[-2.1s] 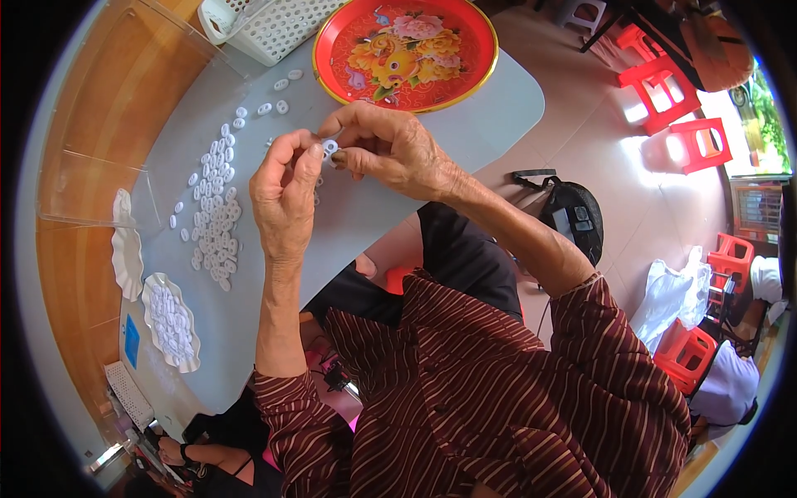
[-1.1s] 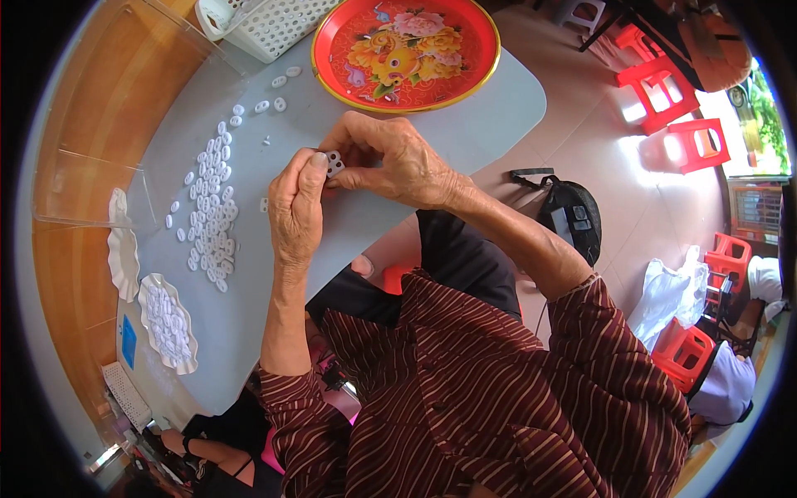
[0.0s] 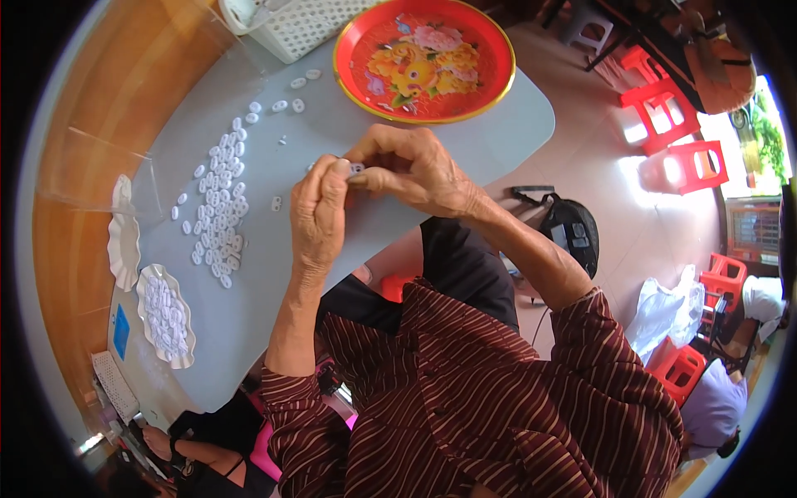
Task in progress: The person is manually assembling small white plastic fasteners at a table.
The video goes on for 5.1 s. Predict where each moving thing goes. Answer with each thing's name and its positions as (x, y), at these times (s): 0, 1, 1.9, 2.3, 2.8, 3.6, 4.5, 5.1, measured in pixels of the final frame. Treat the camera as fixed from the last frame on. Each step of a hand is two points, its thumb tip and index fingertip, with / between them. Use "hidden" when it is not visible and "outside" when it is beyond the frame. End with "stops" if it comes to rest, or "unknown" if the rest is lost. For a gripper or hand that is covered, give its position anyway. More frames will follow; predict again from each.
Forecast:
white two-hole fastener insert: (276, 203) (276, 203) (276, 203) hidden hidden (289, 211) (310, 221) (307, 221)
left hand: (341, 161)/(345, 180) (299, 245)/(325, 260) (309, 238)/(329, 252) (310, 238)/(330, 246) (309, 235)/(330, 244) (289, 216)/(296, 209) (304, 222)/(312, 223) (303, 223)/(310, 222)
right hand: (356, 181)/(357, 169) (300, 174)/(295, 173) (293, 183)/(293, 182) (284, 191)/(284, 194) (290, 191)/(294, 192) (294, 206)/(295, 203) (390, 43)/(392, 41) (378, 64)/(384, 57)

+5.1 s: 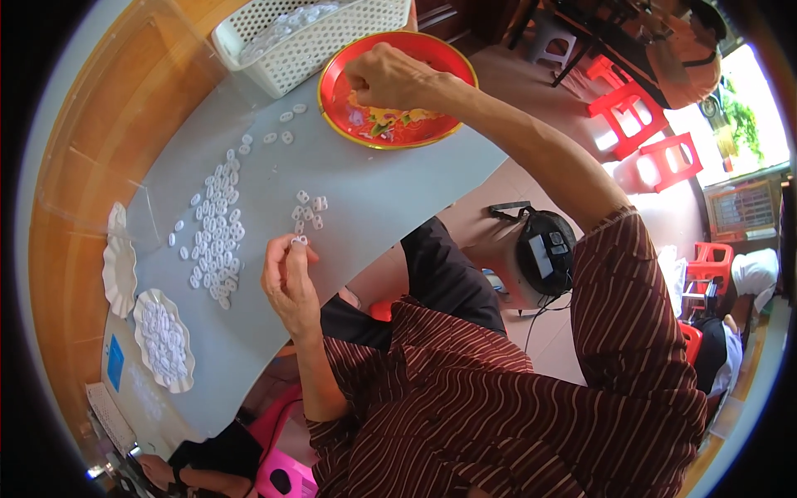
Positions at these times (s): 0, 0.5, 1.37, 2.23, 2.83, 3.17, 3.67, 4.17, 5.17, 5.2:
white two-hole fastener insert: (299, 240) (309, 233) (317, 236) (316, 237) (316, 233) (316, 230) (314, 211) (320, 206) (307, 209) (307, 207)
left hand: (296, 241)/(302, 241) (304, 237)/(309, 238) (313, 238)/(318, 239) (312, 240)/(315, 243) (313, 238)/(314, 237) (314, 234)/(314, 234) (258, 242)/(266, 230) (271, 278)/(270, 267) (276, 203)/(282, 198) (279, 203)/(286, 197)
right hand: (356, 96)/(362, 89) (316, 218)/(305, 212) (318, 223)/(310, 213) (311, 231)/(311, 227) (310, 222)/(313, 221) (309, 226)/(318, 224) (317, 215)/(318, 213) (317, 216)/(315, 215) (316, 219)/(309, 208) (316, 217)/(307, 205)

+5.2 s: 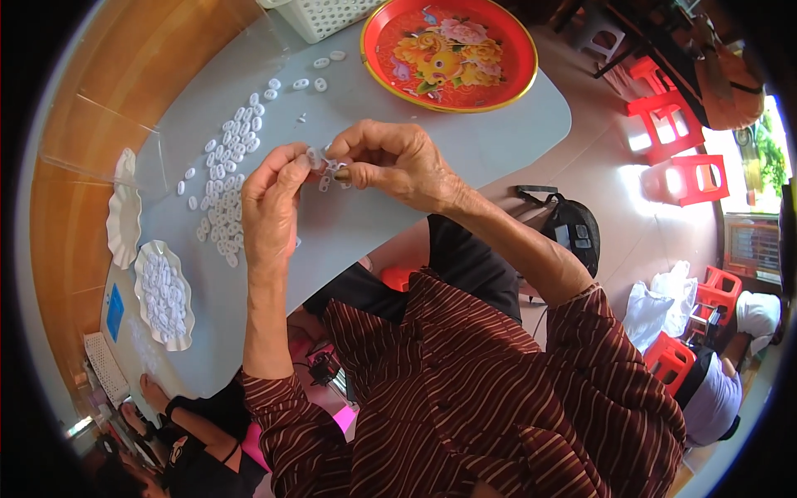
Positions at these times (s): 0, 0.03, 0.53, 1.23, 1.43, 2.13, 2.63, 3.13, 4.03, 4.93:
white oval fastener shell: (314, 158) (317, 158) (334, 157) (335, 165) (337, 169) (337, 170) hidden hidden hidden hidden
left hand: (301, 156)/(308, 150) (304, 156)/(313, 150) (325, 157)/(330, 154) (323, 166)/(327, 180) (323, 171)/(327, 184) (325, 172)/(330, 186) (321, 190)/(342, 208) (296, 195)/(331, 212) (293, 192)/(321, 209) (313, 151)/(312, 145)
right hand: (346, 178)/(338, 165) (345, 176)/(337, 161) (347, 170)/(338, 148) (346, 189)/(333, 154) (343, 191)/(333, 159) (346, 185)/(339, 166) outside (271, 144)/(262, 141) (381, 48)/(390, 47) (350, 128)/(345, 119)

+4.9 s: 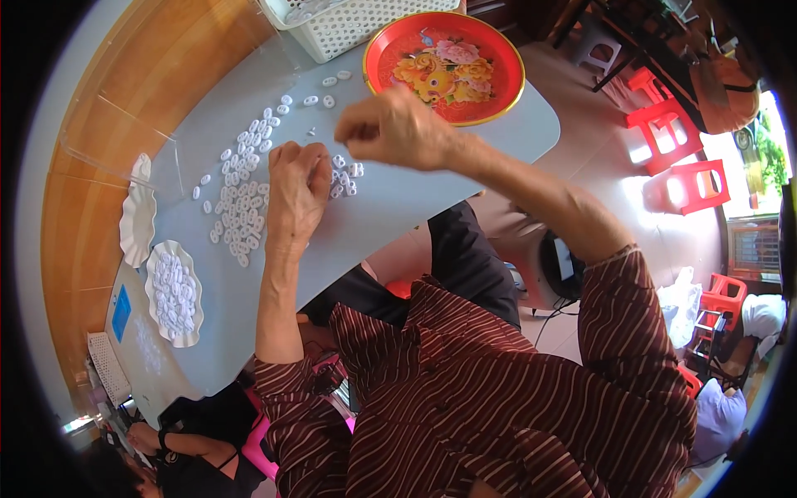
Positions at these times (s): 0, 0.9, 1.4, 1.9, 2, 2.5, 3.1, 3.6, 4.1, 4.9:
left hand: (322, 161)/(322, 156) (353, 166)/(351, 171) (357, 169)/(350, 174) (359, 175)/(352, 180) (359, 175)/(352, 180) (360, 172)/(354, 179) (357, 174)/(356, 180) (372, 162)/(367, 170) (352, 158)/(356, 157) (355, 155)/(353, 149)
right hand: (356, 140)/(351, 132) (369, 152)/(360, 136) (370, 159)/(361, 141) (363, 164)/(363, 165) (363, 164)/(365, 166) (361, 154)/(369, 164) (362, 156)/(367, 160) (366, 150)/(379, 163) (366, 148)/(367, 156) (368, 170)/(364, 162)

